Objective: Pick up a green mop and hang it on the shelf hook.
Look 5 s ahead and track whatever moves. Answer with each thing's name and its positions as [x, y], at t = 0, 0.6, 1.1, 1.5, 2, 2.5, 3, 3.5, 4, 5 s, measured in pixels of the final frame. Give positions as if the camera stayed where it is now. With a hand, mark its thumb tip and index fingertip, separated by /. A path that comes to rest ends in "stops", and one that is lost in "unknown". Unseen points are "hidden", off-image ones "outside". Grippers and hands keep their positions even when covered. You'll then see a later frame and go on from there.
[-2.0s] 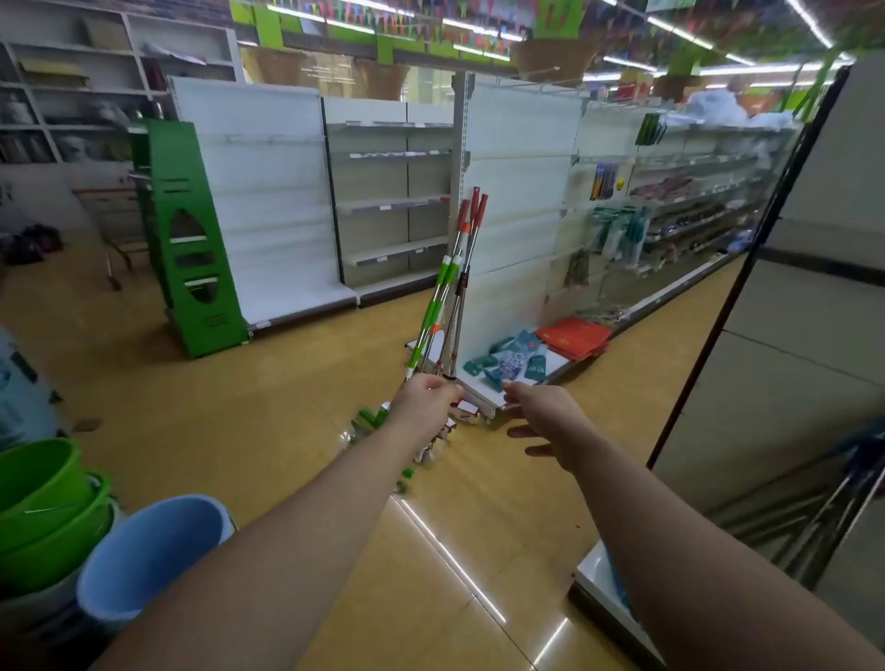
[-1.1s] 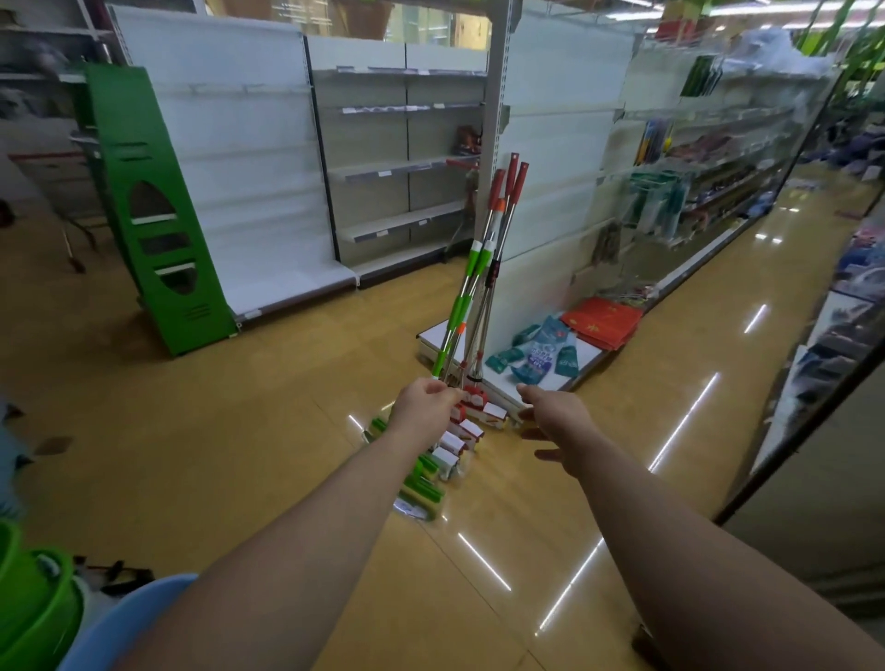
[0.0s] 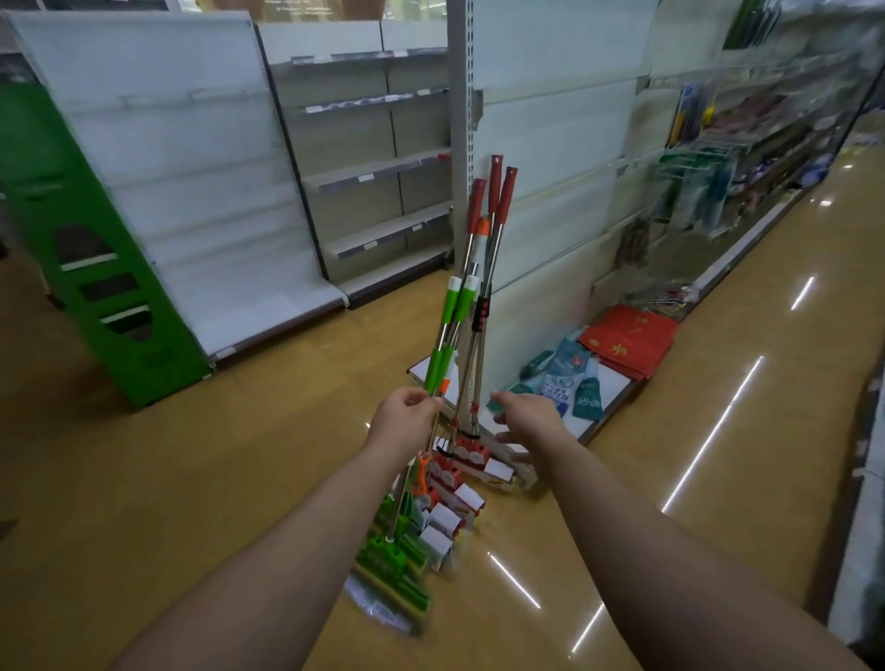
green sponge mop: [430, 383] [430, 383] [430, 383] [430, 383] [411, 481] [409, 483] [403, 488] [397, 493] [394, 503] [482, 489]
left hand: [436, 393]/[431, 394] [399, 308]/[396, 310] [419, 287]/[416, 290] [445, 292]/[438, 293] [449, 314]/[445, 308] [445, 312]/[442, 310] [431, 318]/[428, 313] [399, 349]/[403, 348] [372, 370]/[374, 370] [516, 321]/[518, 324]
right hand: [496, 390]/[492, 411] [436, 299]/[432, 310] [451, 284]/[453, 298] [471, 278]/[471, 280] [468, 292]/[465, 299] [452, 292]/[459, 297] [424, 295]/[430, 298] [393, 308]/[402, 309] [357, 330]/[366, 328] [512, 265]/[517, 264]

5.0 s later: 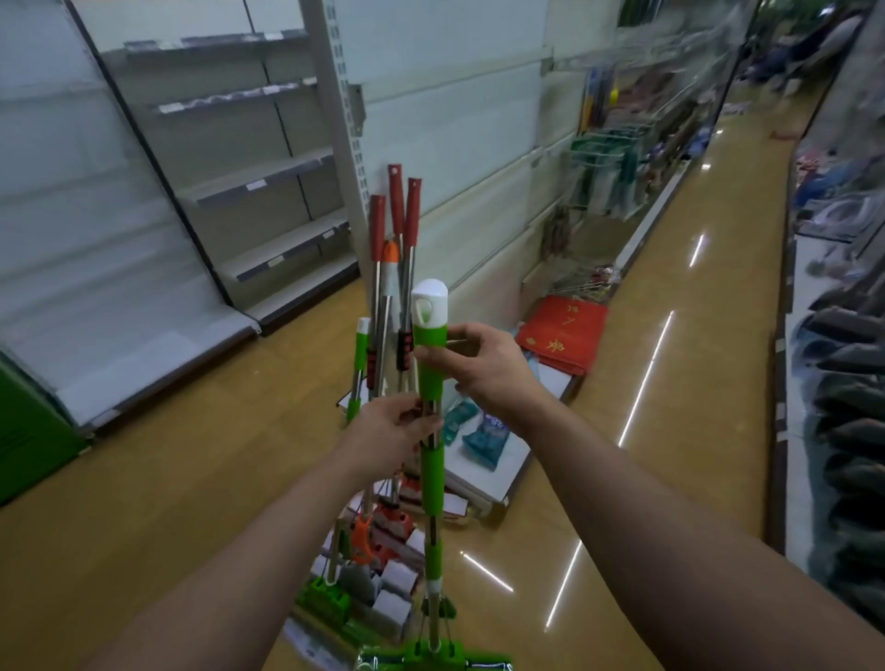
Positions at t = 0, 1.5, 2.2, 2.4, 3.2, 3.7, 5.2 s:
green sponge mop: [434, 556] [654, 269] [695, 199] [686, 184] [651, 109] [664, 73] [629, 79]
left hand: [439, 416]/[442, 419] [684, 165]/[679, 171] [697, 105]/[687, 112] [686, 94]/[681, 97] [640, 42]/[636, 46] [643, 7]/[644, 9] [599, 2]/[593, 13]
right hand: [421, 352]/[429, 341] [700, 108]/[689, 109] [697, 55]/[684, 62] [685, 48]/[673, 55] outside outside outside

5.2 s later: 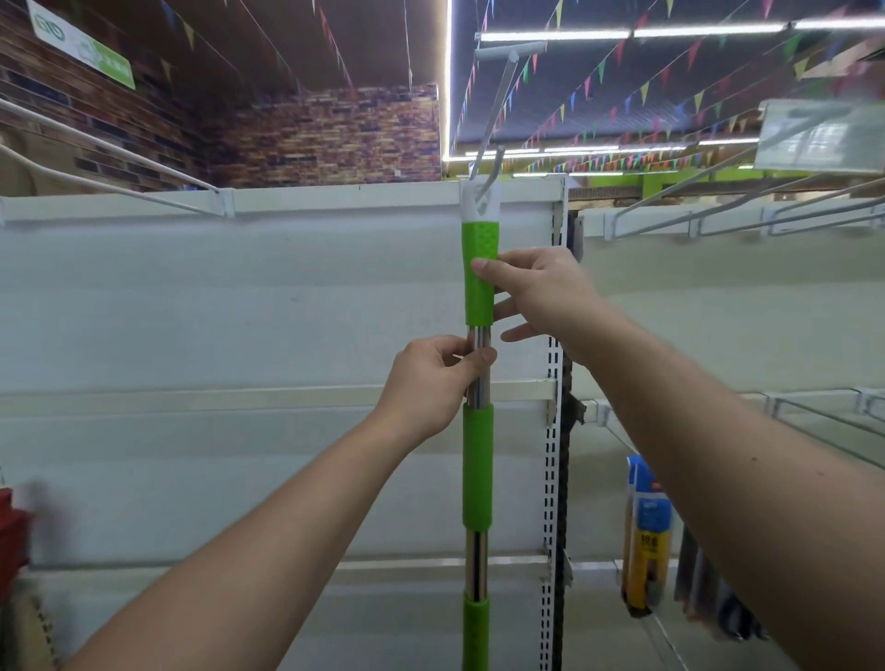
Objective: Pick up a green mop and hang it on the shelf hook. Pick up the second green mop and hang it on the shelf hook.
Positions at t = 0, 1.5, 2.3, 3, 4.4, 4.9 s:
green sponge mop: [476, 616] [475, 553] [477, 545] outside stops
left hand: [494, 344]/[491, 362] [483, 326]/[482, 341] [459, 455]/[442, 432] outside outside outside
right hand: [473, 261]/[473, 274] [470, 261]/[467, 268] [472, 387]/[477, 381] outside outside outside

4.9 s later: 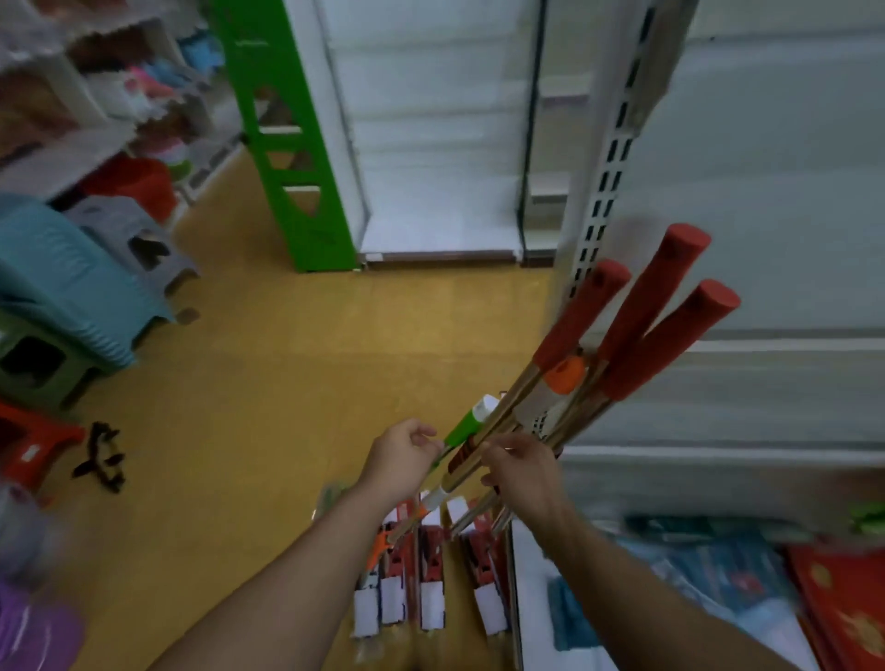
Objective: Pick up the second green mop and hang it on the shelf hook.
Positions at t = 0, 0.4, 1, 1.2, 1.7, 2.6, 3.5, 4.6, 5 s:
green sponge mop: [451, 444] [451, 444] [377, 475] [355, 471] [322, 471] [252, 478] outside hidden hidden
left hand: [441, 434]/[437, 430] [428, 428]/[429, 423] [450, 441]/[456, 430] [434, 443]/[441, 432] [385, 445]/[395, 431] [287, 436]/[299, 436] [131, 496]/[150, 472] unknown
right hand: [487, 447]/[478, 466] [465, 437]/[461, 438] [465, 436]/[466, 434] [437, 423]/[468, 419] [381, 418]/[397, 411] [275, 404]/[295, 390] outside/[34, 405] unknown

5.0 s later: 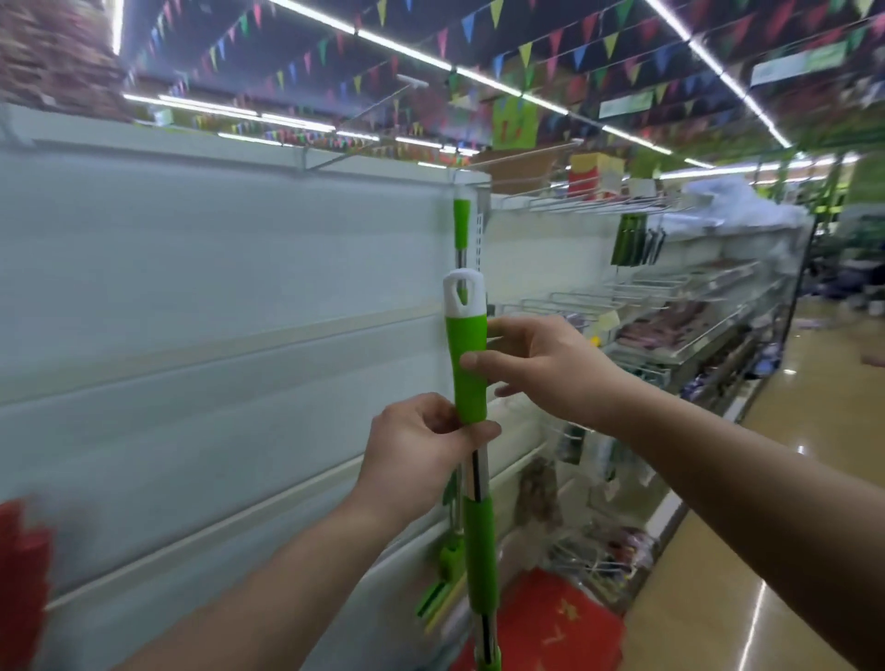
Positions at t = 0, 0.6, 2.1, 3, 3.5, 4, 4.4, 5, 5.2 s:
green sponge mop: [487, 643] [502, 457] [593, 347] [585, 337] [547, 359] [528, 357] [525, 358] [522, 366] [520, 372]
left hand: [498, 424]/[474, 430] [508, 328]/[505, 339] [571, 251]/[566, 260] [550, 247]/[545, 255] [512, 247]/[508, 254] [493, 247]/[488, 254] [487, 248]/[479, 256] [484, 260]/[478, 260] [481, 279]/[474, 272]
right hand: [467, 355]/[456, 342] [501, 282]/[490, 271] [565, 212]/[552, 212] [547, 211]/[537, 210] [504, 214]/[496, 216] [488, 216]/[481, 219] [481, 217]/[476, 217] [480, 244]/[473, 231] [483, 259]/[474, 248]

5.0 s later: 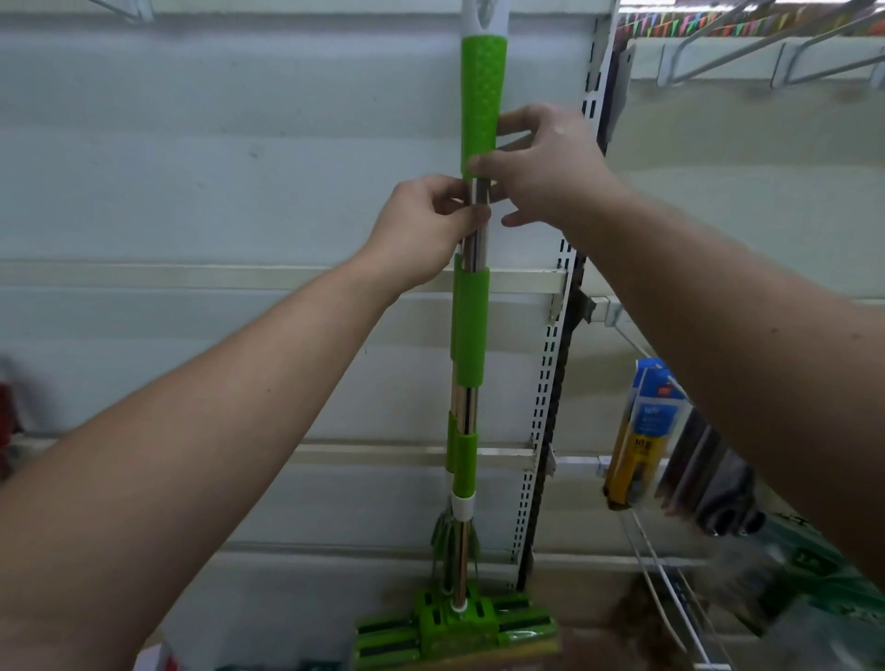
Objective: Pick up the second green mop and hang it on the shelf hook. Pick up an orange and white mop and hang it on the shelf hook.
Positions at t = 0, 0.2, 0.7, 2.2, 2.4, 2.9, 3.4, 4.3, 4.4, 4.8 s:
green sponge mop: [465, 463] [460, 461] [432, 627] stops
left hand: [482, 204]/[483, 201] [471, 245]/[470, 228] [438, 379]/[424, 370] outside outside outside outside outside outside outside
right hand: [470, 163]/[488, 130] [468, 200]/[486, 173] [452, 334]/[465, 326] outside outside outside outside outside outside outside

